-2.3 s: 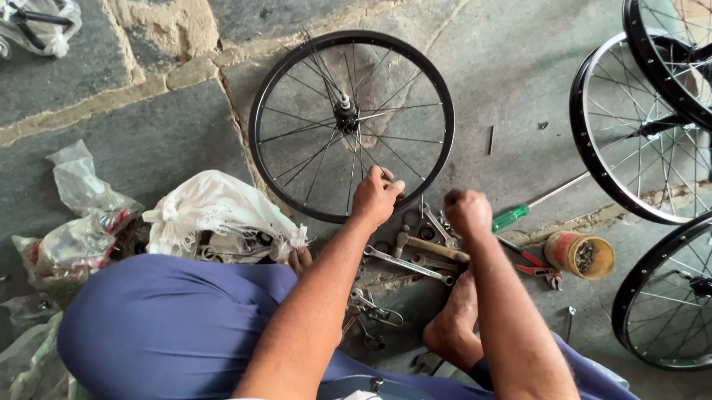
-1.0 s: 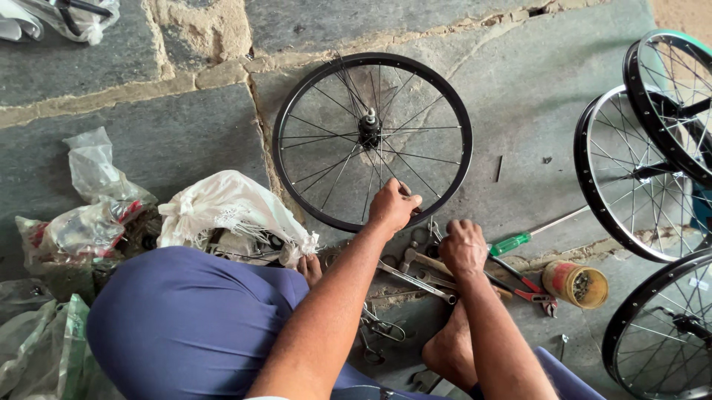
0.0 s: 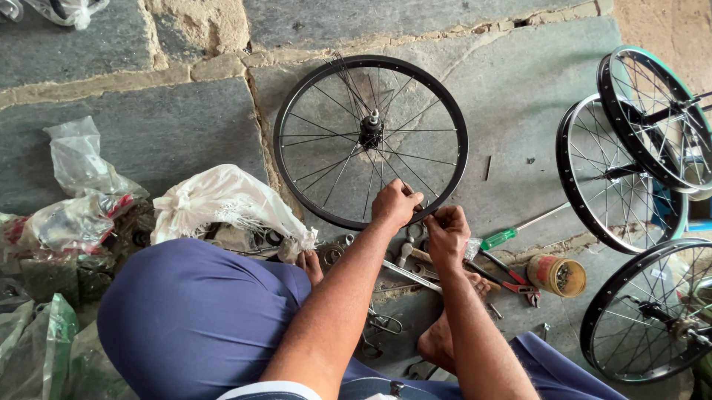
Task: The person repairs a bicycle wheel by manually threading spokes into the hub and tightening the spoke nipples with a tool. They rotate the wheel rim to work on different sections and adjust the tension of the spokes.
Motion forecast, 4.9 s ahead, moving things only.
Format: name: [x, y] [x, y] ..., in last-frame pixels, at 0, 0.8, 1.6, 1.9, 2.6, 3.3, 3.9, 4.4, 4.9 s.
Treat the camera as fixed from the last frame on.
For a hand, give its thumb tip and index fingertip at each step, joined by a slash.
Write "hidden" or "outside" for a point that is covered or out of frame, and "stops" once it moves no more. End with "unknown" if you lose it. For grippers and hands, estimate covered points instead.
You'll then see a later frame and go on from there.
left hand: [421, 196]/[408, 195] [422, 194]/[411, 196] [421, 209]/[423, 200] [426, 204]/[424, 204] [425, 205]/[424, 207] [428, 201]/[422, 205] [428, 202]/[424, 203] [407, 194]/[392, 192] [414, 207]/[408, 199]
right hand: [427, 215]/[437, 215] [423, 215]/[424, 212] [427, 214]/[429, 208] [427, 217]/[430, 210] [431, 215]/[433, 209] [430, 215]/[433, 209] [432, 215]/[434, 209] [445, 208]/[443, 203] [448, 228]/[446, 224]

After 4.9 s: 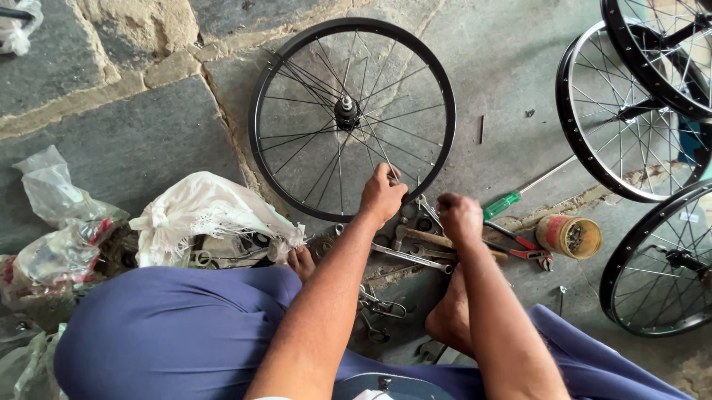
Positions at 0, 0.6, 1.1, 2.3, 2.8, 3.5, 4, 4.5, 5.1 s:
left hand: [402, 185]/[395, 177] [411, 180]/[402, 173] [416, 176]/[407, 169] [419, 181]/[403, 169] [417, 182]/[404, 168] [418, 184]/[405, 171] [418, 185]/[402, 174] [418, 185]/[405, 174] [415, 179]/[402, 168]
right hand: [442, 203]/[440, 198] [433, 200]/[432, 196] [429, 197]/[436, 194] [421, 197]/[423, 189] [421, 195]/[424, 189] [426, 219]/[429, 214] [424, 222]/[429, 220] [421, 224]/[417, 222] [435, 233]/[441, 232]

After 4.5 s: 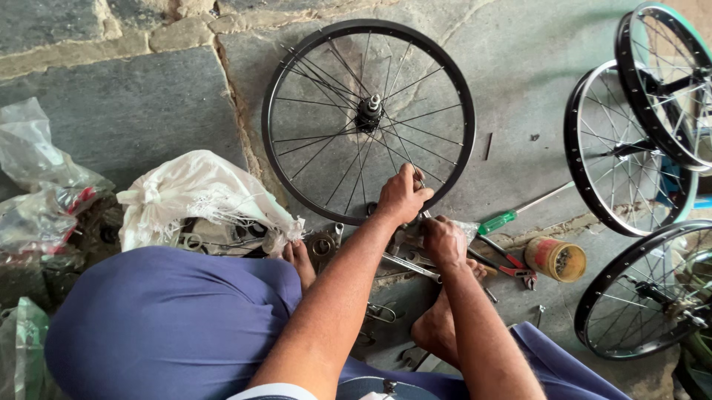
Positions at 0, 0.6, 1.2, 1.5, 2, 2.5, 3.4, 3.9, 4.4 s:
black spoked bicycle wheel: [368, 121] [362, 116] [366, 119] [363, 120] [370, 123] [361, 101] [401, 131] [385, 123] [376, 126]
left hand: [431, 189]/[418, 176] [429, 183]/[415, 171] [428, 185]/[418, 173] [425, 186]/[416, 172] [431, 188]/[423, 173] [422, 175]/[413, 158] [425, 152]/[415, 146] [378, 119]/[376, 123] [357, 110]/[353, 101]
right hand: [426, 227]/[422, 225] [438, 237]/[443, 237] [427, 241]/[429, 238] [455, 222]/[457, 217] [446, 227]/[444, 226] [440, 217]/[441, 214] [468, 200]/[473, 199] [438, 198]/[439, 193] [446, 188]/[448, 184]

